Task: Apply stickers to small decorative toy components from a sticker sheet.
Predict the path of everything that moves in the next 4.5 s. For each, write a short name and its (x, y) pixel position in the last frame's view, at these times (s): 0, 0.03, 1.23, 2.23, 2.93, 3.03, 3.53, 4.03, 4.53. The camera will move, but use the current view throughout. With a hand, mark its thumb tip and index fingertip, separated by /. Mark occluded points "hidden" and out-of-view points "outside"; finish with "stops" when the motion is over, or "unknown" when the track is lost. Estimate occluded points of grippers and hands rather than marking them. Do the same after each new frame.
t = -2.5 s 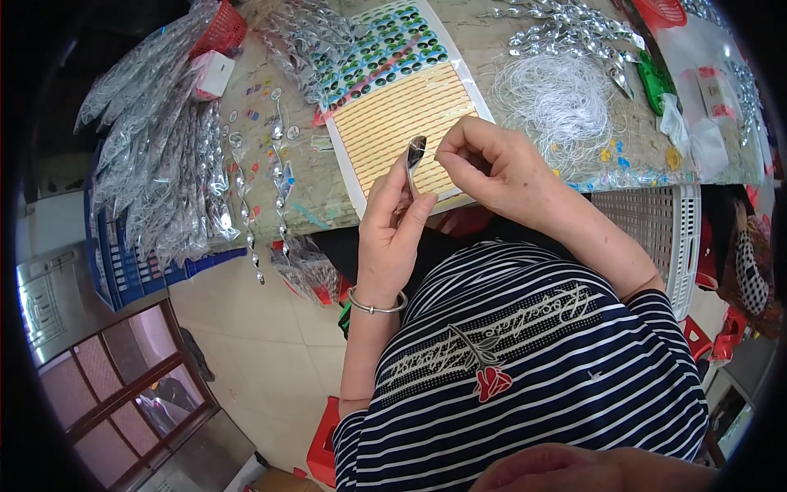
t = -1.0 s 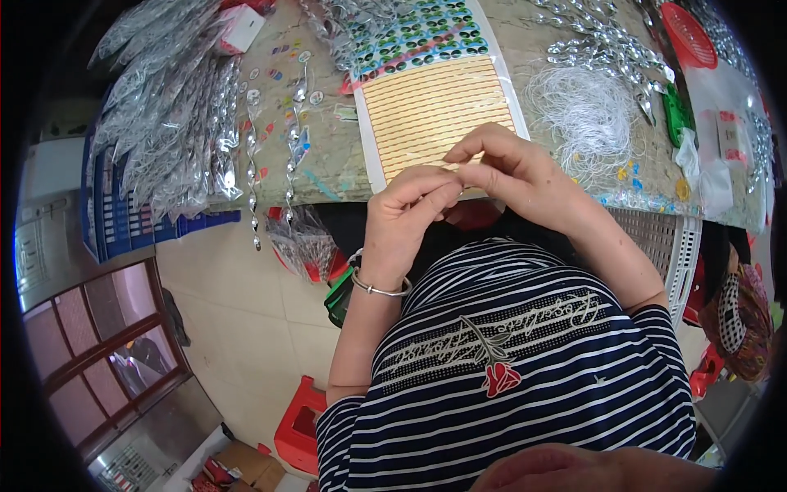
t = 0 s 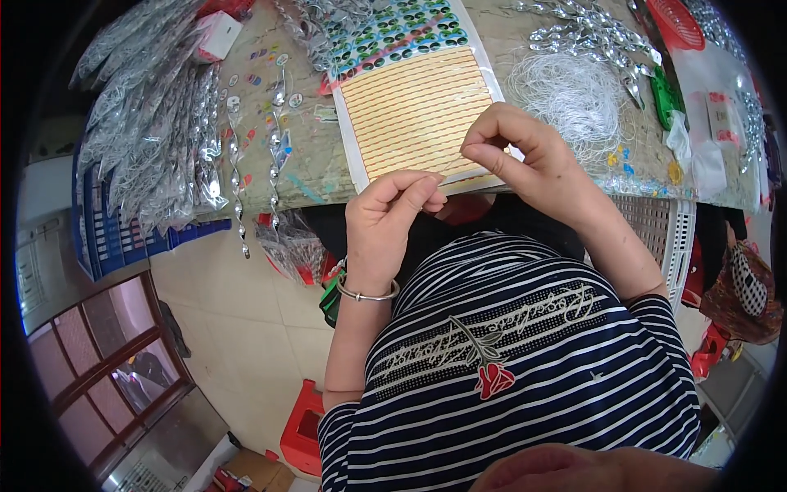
silver twisted spiral rod: (337, 269) (337, 269) (343, 268) (343, 267) (345, 257) stops
thin white string: (453, 169) (454, 168) (451, 171) (451, 169) (445, 172) (443, 173) (444, 174) (439, 176) (436, 172)
right hand: (475, 155)/(476, 150) (477, 152)/(479, 147) (461, 161)/(453, 161) (462, 162)/(465, 157) (467, 175)/(468, 173) (463, 188)/(460, 177) (459, 178)/(458, 170) (446, 168)/(445, 167) (457, 176)/(450, 168)

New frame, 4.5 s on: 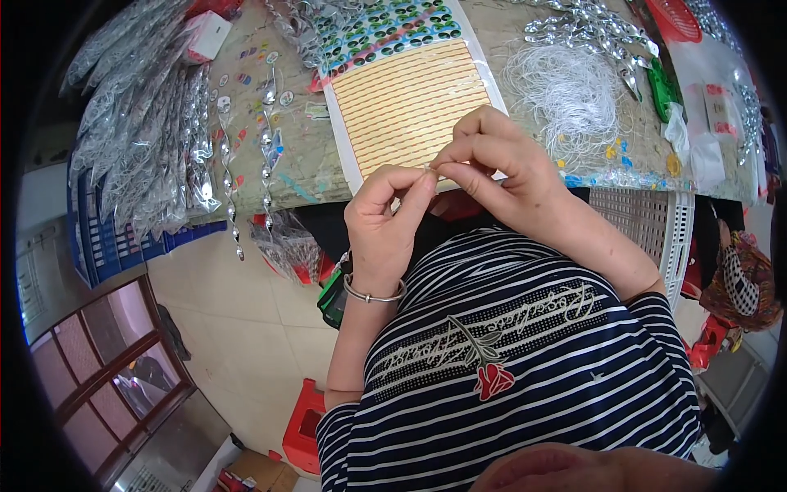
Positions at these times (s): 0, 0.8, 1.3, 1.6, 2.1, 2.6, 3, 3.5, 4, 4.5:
silver twisted spiral rod: (342, 258) (341, 259) (342, 257) (341, 260) (345, 264) (372, 268) (326, 207) (285, 149) (259, 122) (261, 130)
silver twisted spiral rod: hidden hidden hidden hidden hidden hidden hidden hidden (618, 81) (676, 56)
thin white string: (430, 169) (430, 168) (431, 169) (439, 173) (464, 180) (483, 190) (500, 178) hidden hidden hidden
left hand: (428, 183)/(428, 181) (425, 180)/(428, 177) (428, 181)/(431, 176) (438, 184)/(441, 179) (455, 191)/(459, 185) (453, 206)/(456, 204) (456, 227)/(463, 209) (299, 169)/(307, 172) (250, 136)/(242, 132) (256, 130)/(236, 116)
right hand: (453, 172)/(445, 163) (445, 174)/(447, 167) (447, 172)/(444, 168) (453, 172)/(449, 165) (475, 155)/(478, 164) (510, 163)/(511, 176) (552, 112)/(544, 123) (617, 79)/(619, 72) (620, 91)/(627, 92) (702, 60)/(702, 58)

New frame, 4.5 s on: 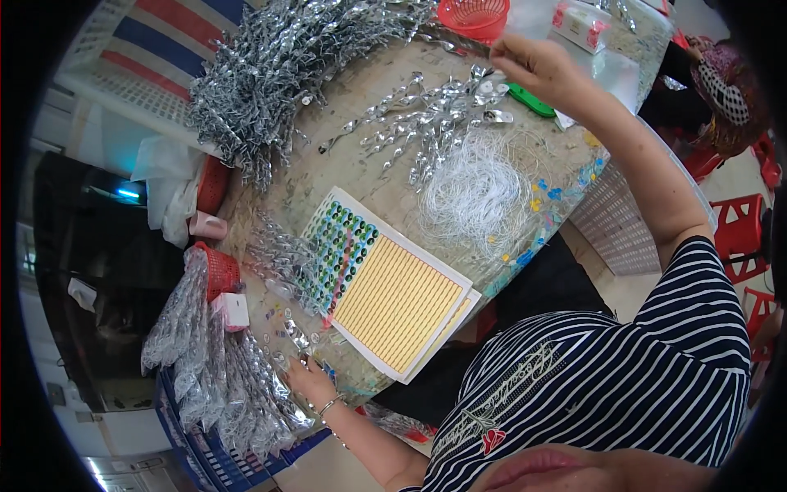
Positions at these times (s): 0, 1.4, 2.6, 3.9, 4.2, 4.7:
silver twisted spiral rod: (483, 90) (456, 321) (455, 345) (444, 383) (438, 371) (423, 341)
thin white string: hidden hidden (467, 331) (476, 367) (468, 356) (458, 302)
left hand: (310, 362)/(290, 359) (457, 335)/(453, 320) (472, 346)/(466, 328) (467, 376)/(469, 368) (461, 365)/(461, 357) (438, 344)/(431, 327)
right hand: (496, 60)/(497, 54) (527, 138)/(532, 134) (479, 342)/(482, 335) (492, 368)/(475, 361) (482, 353)/(475, 349) (462, 294)/(461, 292)

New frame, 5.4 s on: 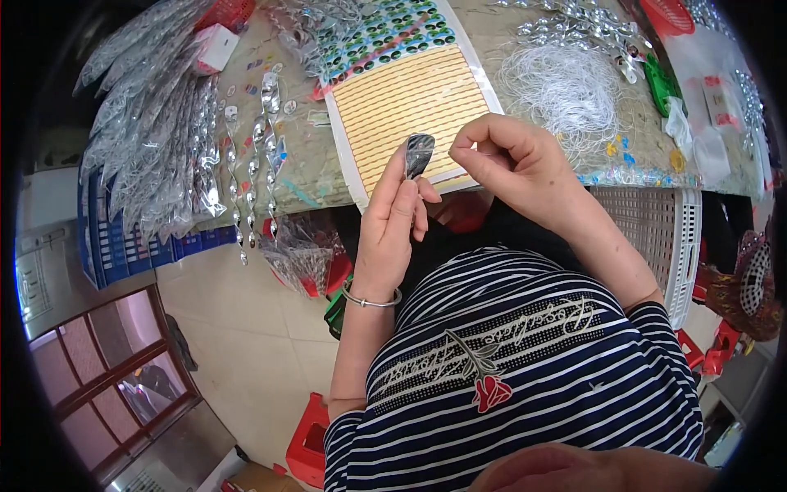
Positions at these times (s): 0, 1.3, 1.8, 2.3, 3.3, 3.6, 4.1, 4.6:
silver twisted spiral rod: (414, 166) (409, 177) (424, 184) (441, 196) (353, 291) (386, 250) (339, 262) hidden
thin white string: (443, 153) (444, 164) (436, 165) (448, 176) (448, 213) (445, 221) (452, 201) (447, 199)
left hand: (410, 185)/(406, 144) (407, 197)/(402, 159) (424, 206)/(417, 165) (438, 222)/(437, 176) (441, 229)/(445, 218) (387, 241)/(391, 234) (424, 211)/(431, 199) unknown
right hand: (464, 158)/(464, 157) (465, 168)/(469, 167) (448, 175)/(451, 170) (450, 178)/(453, 167) (456, 215)/(453, 212) (515, 201)/(515, 198) (483, 197)/(483, 192) (474, 185)/(471, 176)

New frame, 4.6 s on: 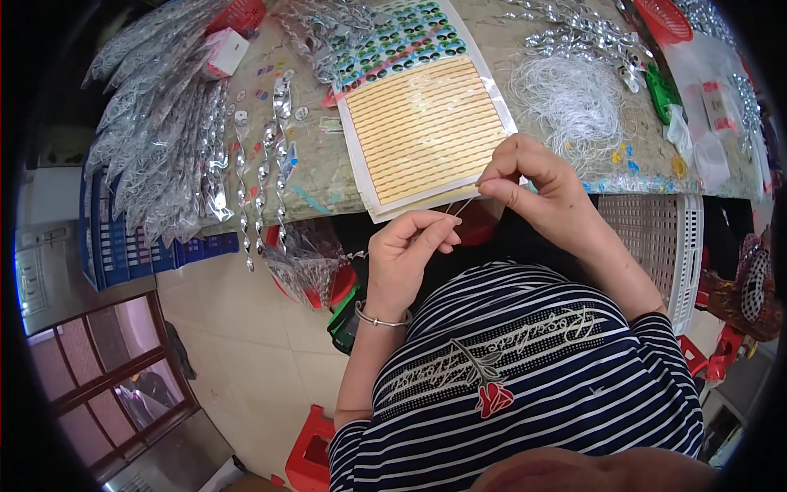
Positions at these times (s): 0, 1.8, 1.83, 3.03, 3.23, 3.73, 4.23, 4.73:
thin white string: (462, 205) (475, 199) (477, 199) (482, 206) (471, 213) (465, 211) (465, 218) (456, 209)
right hand: (489, 192)/(486, 183) (497, 183)/(477, 181) (495, 188)/(476, 186) (503, 206)/(502, 218) (486, 231)/(490, 223) (484, 214)/(487, 212) (465, 204)/(467, 211) (481, 221)/(479, 210)

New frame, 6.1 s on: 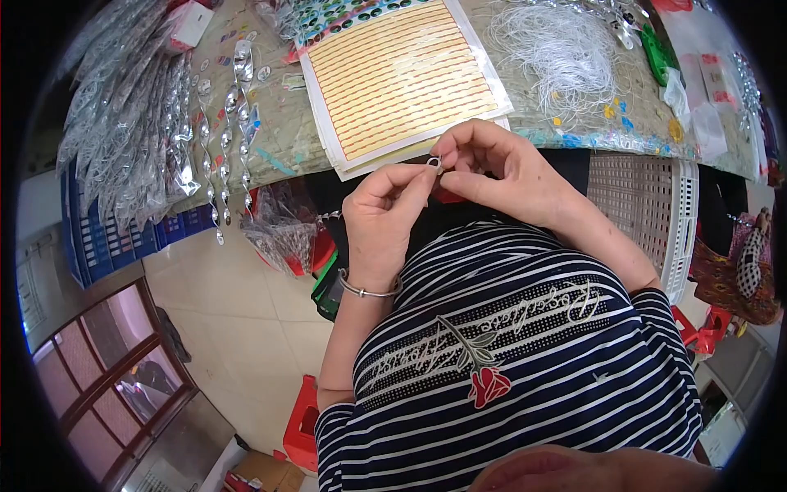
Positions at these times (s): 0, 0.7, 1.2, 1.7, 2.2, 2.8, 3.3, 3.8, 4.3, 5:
left hand: (426, 176)/(428, 168) (430, 178)/(431, 166) (400, 161)/(403, 165) (452, 130)/(457, 136) (523, 163)/(521, 166) (534, 167)/(530, 169) (537, 173)/(533, 175) (536, 177)/(532, 181) (529, 177)/(524, 181) (517, 176)/(512, 182)
right hand: (449, 174)/(442, 163) (447, 164)/(439, 164) (426, 155)/(423, 155) (501, 125)/(492, 135) (463, 157)/(463, 164) (482, 197)/(486, 190) (497, 181)/(492, 177) (497, 185)/(495, 181) (495, 194)/(499, 180) (487, 197)/(485, 185)

